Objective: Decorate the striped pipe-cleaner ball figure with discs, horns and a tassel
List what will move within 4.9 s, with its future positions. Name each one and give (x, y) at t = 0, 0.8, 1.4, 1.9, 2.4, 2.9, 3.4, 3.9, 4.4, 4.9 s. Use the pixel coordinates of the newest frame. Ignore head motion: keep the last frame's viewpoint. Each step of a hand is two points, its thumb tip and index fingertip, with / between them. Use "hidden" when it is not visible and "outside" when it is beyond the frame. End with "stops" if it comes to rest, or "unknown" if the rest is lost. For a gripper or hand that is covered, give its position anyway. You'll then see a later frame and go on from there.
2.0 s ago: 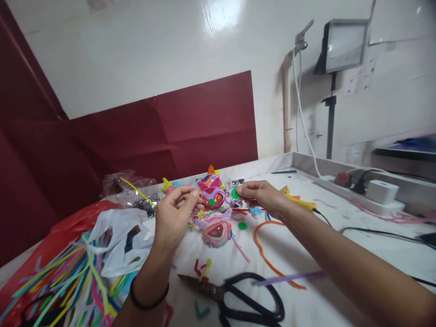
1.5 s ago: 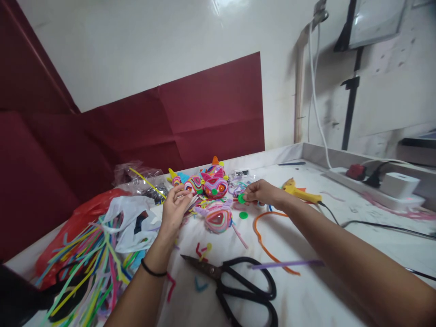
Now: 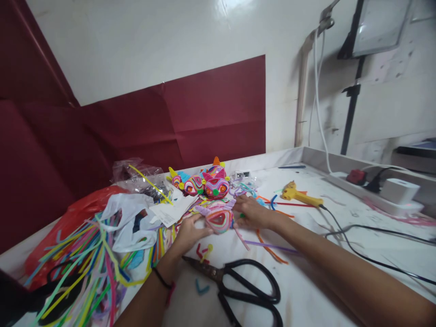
striped pipe-cleaner ball figure: (218, 220) (210, 203) (207, 201) (202, 200) (202, 199) (203, 201) (204, 201) (206, 201) (205, 203) (202, 202)
left hand: (213, 231)/(211, 217) (202, 209)/(198, 205) (212, 215)/(199, 202) (203, 209)/(195, 196) (202, 209)/(192, 193) (203, 210)/(194, 193) (201, 208)/(196, 194) (203, 211)/(198, 195) (203, 212)/(197, 195) (200, 211)/(192, 194)
right hand: (232, 227)/(231, 216) (223, 214)/(220, 215) (219, 211)/(223, 213) (228, 200)/(226, 200) (247, 214)/(249, 212) (248, 214)/(250, 211) (245, 208)/(247, 207) (246, 215)/(242, 216) stops

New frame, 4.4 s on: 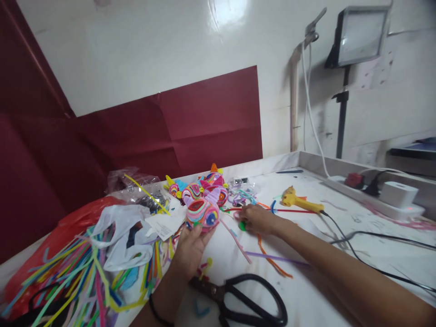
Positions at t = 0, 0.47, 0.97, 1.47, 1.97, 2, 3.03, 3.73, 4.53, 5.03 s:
striped pipe-cleaner ball figure: (202, 214) (201, 214) (201, 215) (199, 216) (195, 212) (196, 212) (193, 212) stops
yellow hot glue gun: (298, 202) (298, 202) (298, 202) (298, 202) (298, 202) (298, 202) hidden hidden (288, 197) (278, 182)
left hand: (201, 223)/(195, 205) (198, 222)/(190, 204) (199, 222)/(191, 205) (199, 223)/(189, 204) (195, 219)/(188, 206) stops
right hand: (248, 225)/(244, 225) (247, 225)/(244, 226) (247, 225)/(244, 226) (242, 215)/(242, 222) (256, 201)/(253, 205) (256, 201)/(253, 206) (258, 238)/(253, 241) (246, 317)/(242, 304) (286, 201)/(290, 195) (284, 189)/(279, 178)

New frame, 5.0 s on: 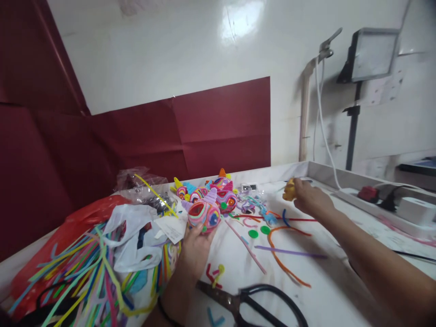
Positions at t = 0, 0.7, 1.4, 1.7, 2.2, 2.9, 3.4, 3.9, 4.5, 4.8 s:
striped pipe-cleaner ball figure: (204, 215) (196, 214) stops
yellow hot glue gun: (290, 191) (253, 190) (243, 205) stops
left hand: (202, 224)/(195, 206) (190, 219)/(186, 204) (186, 219)/(184, 204) (187, 220)/(186, 205) (187, 219)/(187, 207) (186, 219)/(185, 206) (188, 220)/(188, 209) (187, 219)/(188, 209) (186, 219)/(185, 205) (188, 219)/(189, 207)
right hand: (297, 198)/(291, 186) (241, 200)/(248, 209) (236, 215)/(238, 223) (236, 215)/(237, 222) (236, 216)/(237, 222) (239, 216)/(242, 224) (238, 215)/(242, 223) (239, 216)/(243, 223) (240, 216)/(243, 222) (239, 216)/(239, 220)

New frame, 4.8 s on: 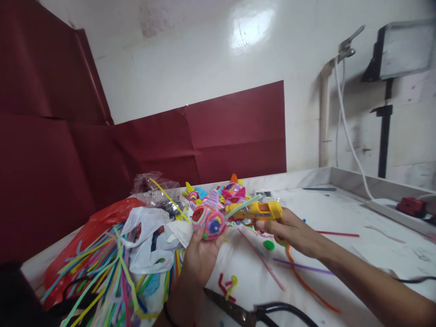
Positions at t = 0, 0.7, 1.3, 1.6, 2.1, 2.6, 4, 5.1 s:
striped pipe-cleaner ball figure: (208, 222) (209, 221) (207, 221) (209, 222) (207, 222) (206, 221) (207, 222) (200, 213)
yellow hot glue gun: (261, 211) (262, 211) (264, 212) (268, 209) hidden (271, 208) hidden (281, 210)
left hand: (201, 223)/(202, 212) (201, 224)/(200, 210) (199, 223)/(200, 207) (201, 224)/(205, 211) (199, 223)/(201, 211) (197, 224)/(197, 212) (197, 223)/(198, 214) (189, 215)/(194, 203)
right hand: (254, 223)/(254, 228) (256, 223)/(260, 230) (255, 223)/(254, 231) (254, 222)/(251, 228) (255, 223)/(248, 226) (256, 224)/(256, 232) (256, 225)/(255, 233) (285, 215)/(283, 206)

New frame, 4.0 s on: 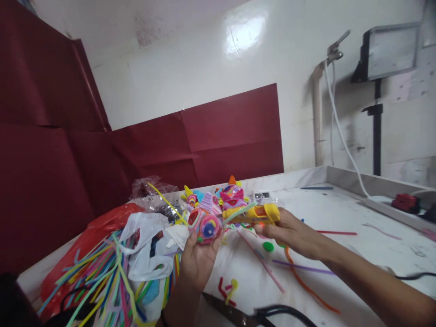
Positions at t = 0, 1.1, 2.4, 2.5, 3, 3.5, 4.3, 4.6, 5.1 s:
striped pipe-cleaner ball figure: (205, 225) (199, 217) (208, 222) (210, 223) (220, 228) (225, 232) stops
green disc: hidden (283, 240) (281, 238) (278, 236) (255, 216) (251, 214) (249, 215) (247, 217) (246, 219)
yellow hot glue gun: (258, 213) (277, 209) (322, 228) stops
left hand: (195, 228)/(196, 218) (188, 219)/(192, 207) (198, 223)/(202, 210) (198, 224)/(202, 211) (208, 231)/(206, 214) (210, 233)/(211, 218) (212, 234)/(212, 218) (212, 234)/(212, 217) (216, 234)/(215, 214)
right hand: (252, 227)/(252, 236) (283, 216)/(281, 207) (276, 238)/(276, 234) (276, 235)/(275, 236) (246, 221)/(253, 216) (244, 219)/(252, 216) (243, 217)/(253, 222) (238, 218)/(253, 225) (247, 218)/(255, 229)

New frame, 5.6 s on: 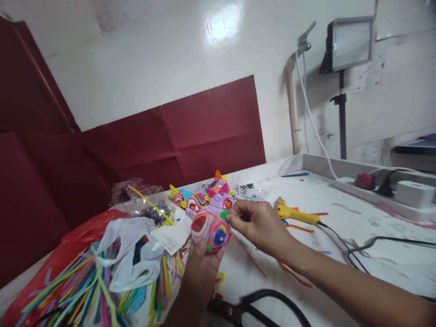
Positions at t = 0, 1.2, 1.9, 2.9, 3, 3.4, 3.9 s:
striped pipe-cleaner ball figure: (211, 231) (209, 229) (206, 228) (203, 226) (204, 226) (205, 228) (206, 224)
green disc: (225, 216) (225, 215) (223, 213) (217, 209) (218, 208) (220, 209) (221, 204)
right hand: (230, 216)/(236, 226) (227, 217)/(233, 224) (227, 219)/(226, 208) (208, 238)/(216, 235) (208, 237)/(216, 235) (208, 240)/(218, 237) (214, 235)/(219, 236)

